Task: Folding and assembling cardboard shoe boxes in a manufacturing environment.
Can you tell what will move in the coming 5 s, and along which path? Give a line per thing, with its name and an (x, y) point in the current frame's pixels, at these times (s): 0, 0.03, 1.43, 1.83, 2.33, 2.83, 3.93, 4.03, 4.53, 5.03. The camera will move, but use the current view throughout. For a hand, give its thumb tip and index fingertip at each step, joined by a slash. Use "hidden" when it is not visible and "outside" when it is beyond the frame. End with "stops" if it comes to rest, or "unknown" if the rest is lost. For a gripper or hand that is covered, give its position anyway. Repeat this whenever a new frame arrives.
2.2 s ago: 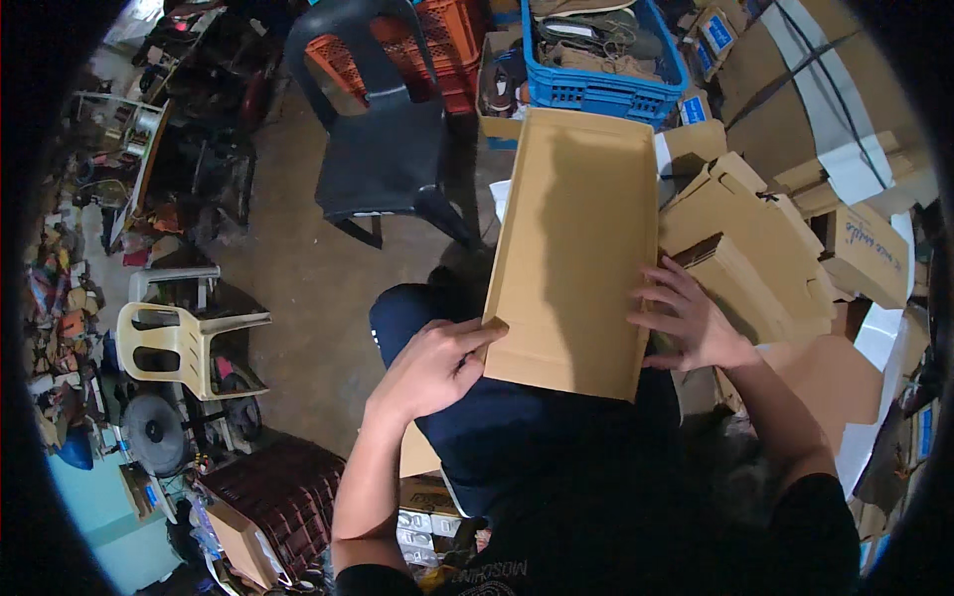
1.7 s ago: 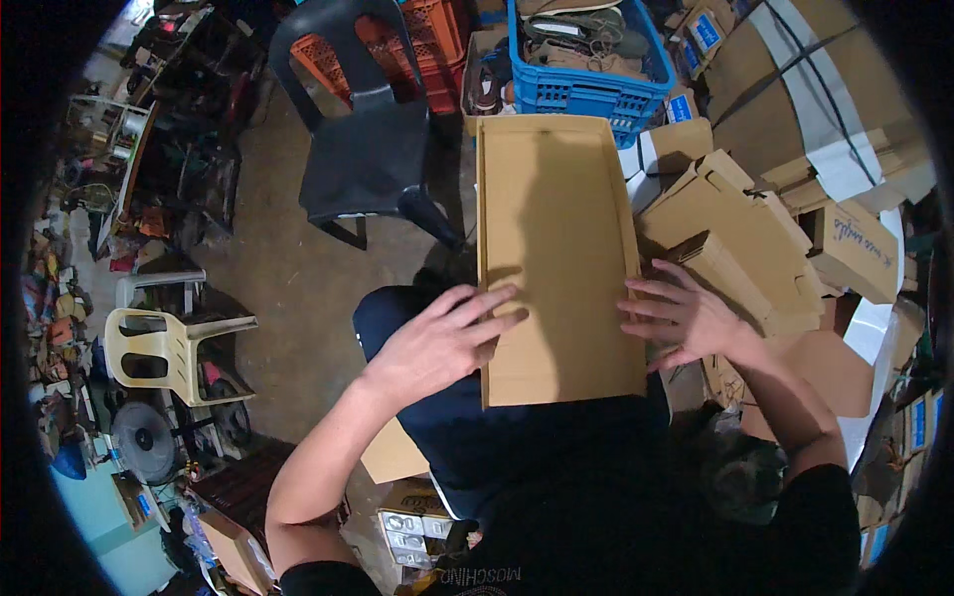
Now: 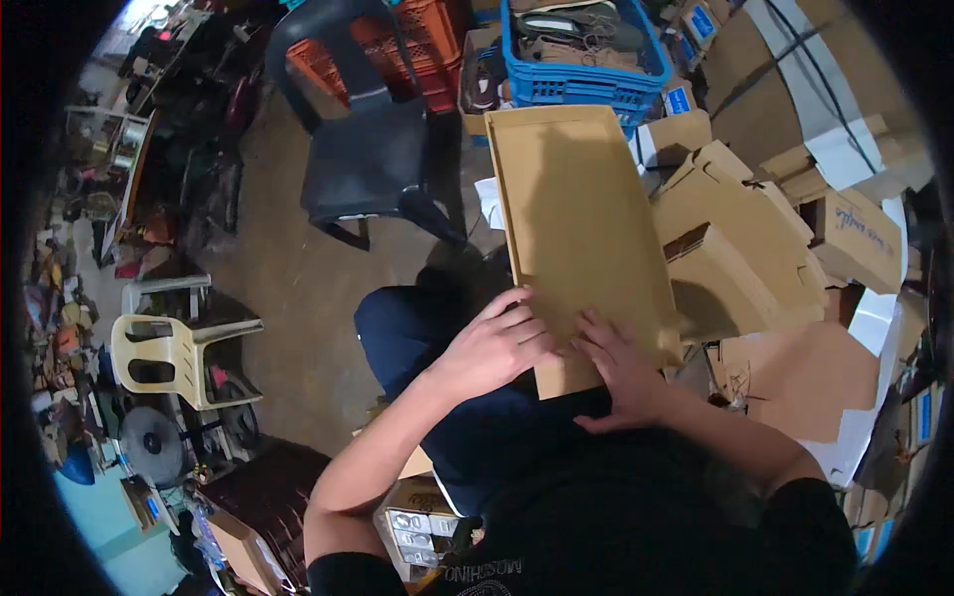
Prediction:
shallow cardboard shoe box lid: (584, 246) (586, 246) (592, 233) (591, 229) (591, 238) (564, 242) (564, 230) (559, 222) (562, 206) (558, 205)
left hand: (536, 353)/(548, 341) (540, 349)/(552, 337) (571, 354)/(557, 325) (568, 353)/(557, 323) (571, 353)/(557, 318) (537, 343)/(530, 330) (531, 371)/(534, 338) (533, 358)/(535, 337) (524, 316)/(526, 302) (535, 337)/(543, 321)
right hand: (581, 417)/(565, 352) (579, 417)/(571, 344) (676, 369)/(671, 337) (678, 361)/(672, 351) (650, 353)/(640, 333) (614, 329)/(616, 316) (631, 365)/(620, 330) (632, 347)/(623, 324) (617, 303)/(613, 296) (614, 331)/(608, 317)

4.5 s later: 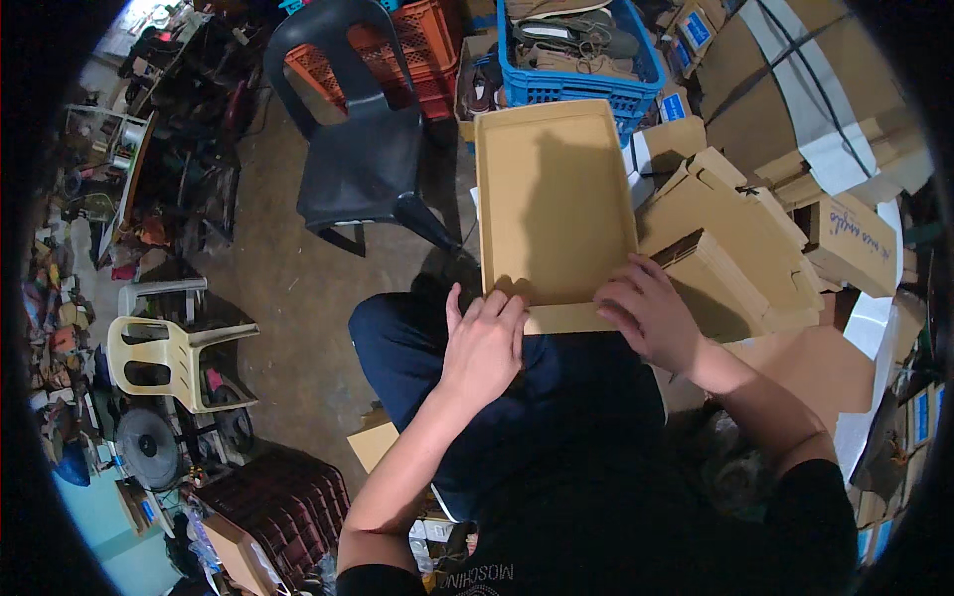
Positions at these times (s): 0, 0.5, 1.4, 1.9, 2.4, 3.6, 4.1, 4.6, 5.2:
shallow cardboard shoe box lid: (555, 213) (548, 211) (546, 211) (540, 210) (538, 211) (545, 278) (529, 289) (381, 327) (310, 477)
left hand: (518, 322)/(520, 309) (529, 344)/(536, 327) (536, 307)/(539, 290) (503, 299)/(506, 290) (508, 301)/(513, 290) (477, 305)/(485, 288) (488, 294)/(500, 279) (393, 349)/(399, 318) (363, 476)/(365, 460)
right hand: (610, 309)/(606, 302) (607, 337)/(600, 323) (592, 309)/(587, 285) (610, 282)/(600, 266) (603, 287)/(592, 268) (611, 299)/(623, 249) (610, 312)/(609, 276) (572, 276)/(551, 241) (500, 275)/(487, 254)

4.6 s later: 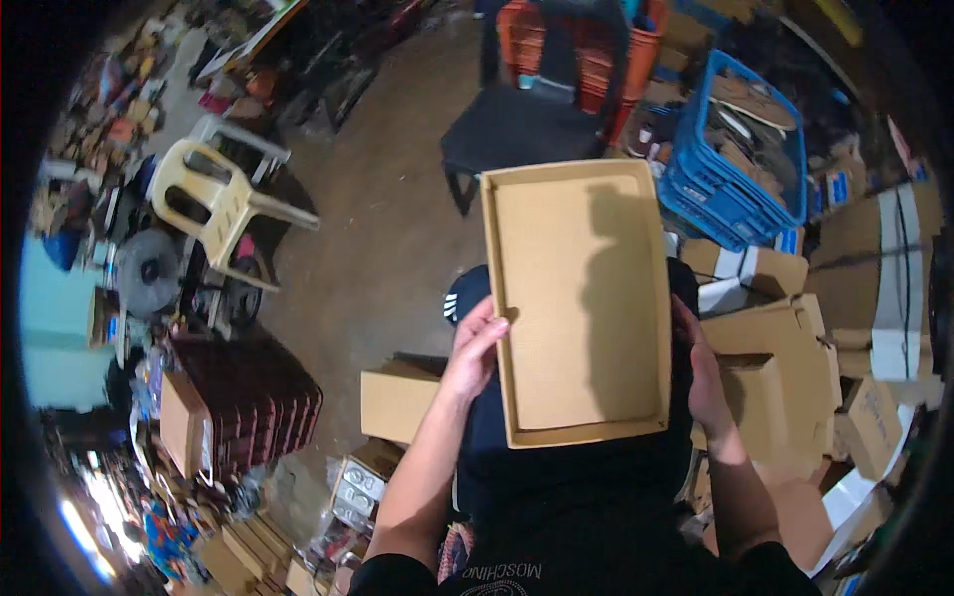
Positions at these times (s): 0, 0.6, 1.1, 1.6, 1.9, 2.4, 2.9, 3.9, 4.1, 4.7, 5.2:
shallow cardboard shoe box lid: (578, 302) (323, 392) (410, 410) (385, 392) stops
cardboard shoe box body with round holes: hidden hidden hidden hidden hidden (795, 374) (790, 371) (919, 322) (884, 285) (723, 187) (589, 325)
left hand: (503, 319)/(513, 293) (357, 413)/(367, 399) (433, 430)/(435, 426) (408, 378)/(395, 375) (480, 272)/(485, 269) (589, 318)/(592, 311) (568, 310)/(570, 303) (579, 305)/(581, 298) (578, 281)/(582, 270) (495, 155)/(498, 152) (411, 315)/(414, 309)
right hand: (691, 342)/(678, 303) (615, 306)/(610, 281) (623, 307)/(622, 283) (618, 333)/(619, 306) (657, 372)/(664, 353) (799, 410)/(814, 401) (804, 402)/(819, 392) unknown

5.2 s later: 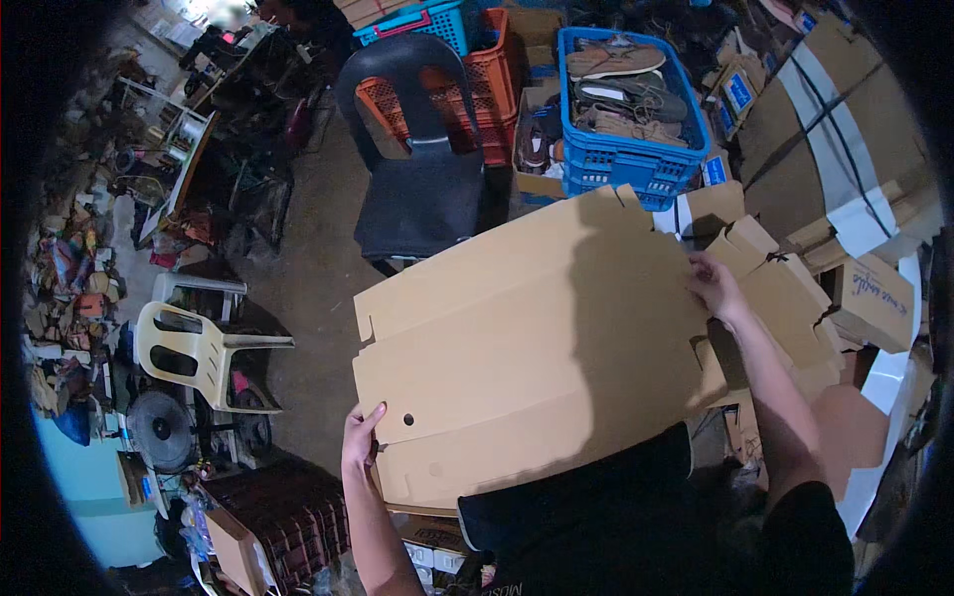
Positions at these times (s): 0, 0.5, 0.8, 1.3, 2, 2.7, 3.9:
cardboard shoe box body with round holes: (537, 350) (535, 334) (528, 349) (543, 380) (540, 329) (516, 319) (544, 289)
left hand: (383, 403)/(386, 396) (401, 393)/(404, 380) (392, 412)/(412, 395) (408, 408)/(406, 392) (498, 431)/(477, 423) (472, 403)/(457, 399) (533, 401)/(570, 369)
right hand: (682, 281)/(684, 257) (561, 474)/(536, 428) (566, 462)/(541, 445) (671, 416)/(660, 398) (646, 380)/(653, 362) (612, 386)/(604, 383) (645, 371)/(646, 359)

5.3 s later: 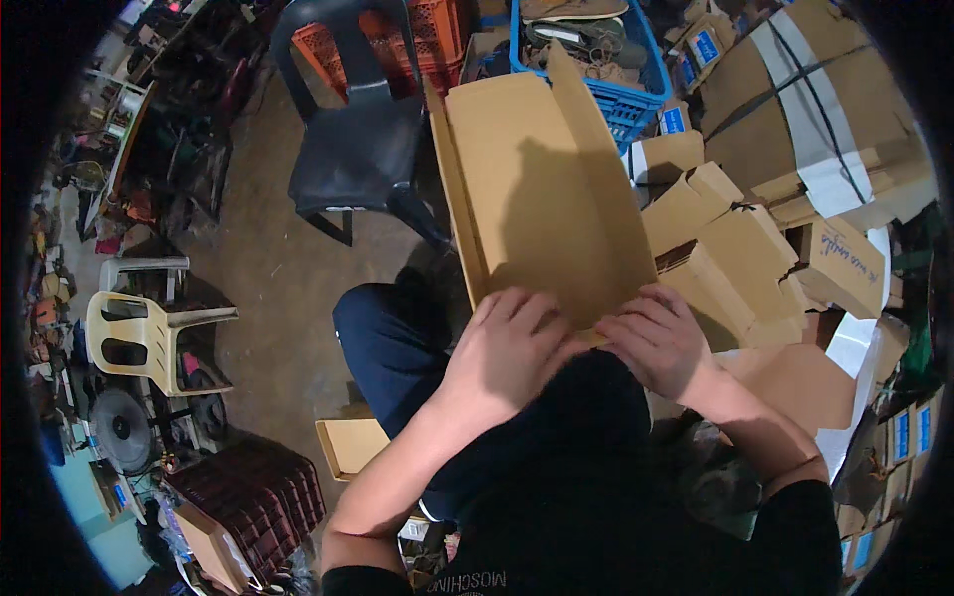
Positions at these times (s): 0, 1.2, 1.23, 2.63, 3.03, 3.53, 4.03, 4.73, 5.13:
cardboard shoe box body with round holes: (534, 209) (537, 212) (538, 211) (477, 176) (458, 159) (468, 164) (460, 163) (448, 178) (438, 164)
left hand: (562, 341)/(565, 321) (545, 349)/(539, 328) (543, 349)/(537, 330) (472, 338)/(425, 247) (460, 318)/(415, 236) (479, 328)/(421, 227) (481, 319)/(417, 222) (453, 271)/(416, 225) (457, 295)/(405, 224)
right hand: (610, 346)/(602, 324) (592, 347)/(592, 308) (595, 345)/(596, 305) (605, 326)/(592, 315) (584, 368)/(594, 353) (523, 340)/(519, 327) (520, 336)/(507, 318) (520, 324)/(525, 311) (608, 311)/(609, 299)

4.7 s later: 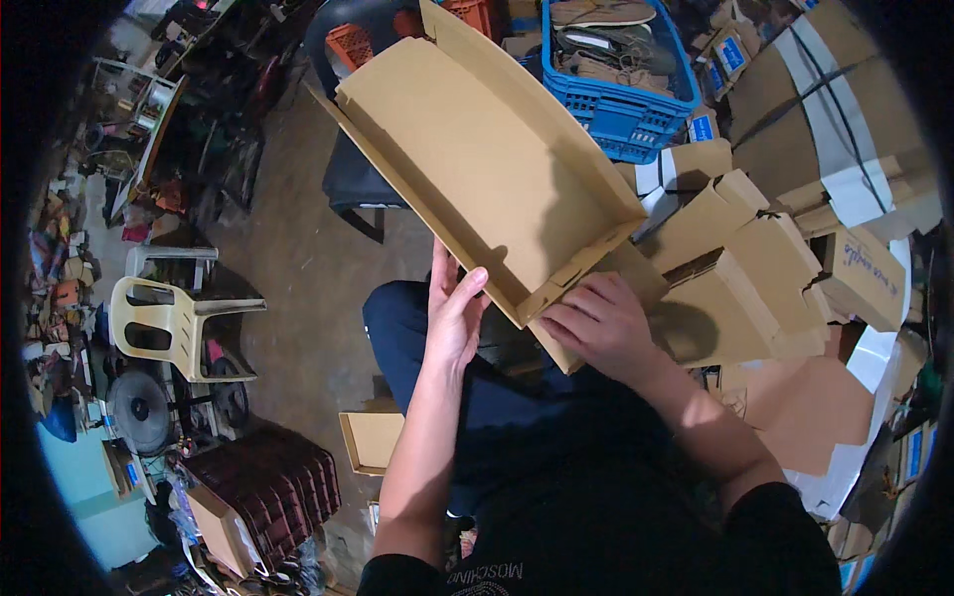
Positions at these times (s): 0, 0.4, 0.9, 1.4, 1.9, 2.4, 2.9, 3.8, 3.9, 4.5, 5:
cardboard shoe box body with round holes: (484, 179) (475, 164) (506, 150) (504, 155) (480, 164) (477, 176) (484, 162) (575, 156) (572, 156) (563, 157) (562, 158)
left hand: (487, 269)/(451, 223) (491, 292)/(441, 222) (513, 308)/(451, 212) (511, 307)/(449, 213) (496, 293)/(445, 219) (469, 281)/(443, 232) (492, 299)/(445, 227) (543, 341)/(474, 215) (545, 338)/(471, 212) (542, 331)/(486, 217) (541, 330)/(473, 212)
right hand: (550, 324)/(556, 311) (636, 315)/(638, 303) (646, 298)/(642, 278) (633, 290)/(630, 277) (631, 281)/(647, 257) (618, 260)/(625, 253) (702, 268)/(717, 231) (635, 322)/(628, 310) (623, 338)/(605, 326) (587, 345)/(568, 321) (570, 353)/(547, 328)

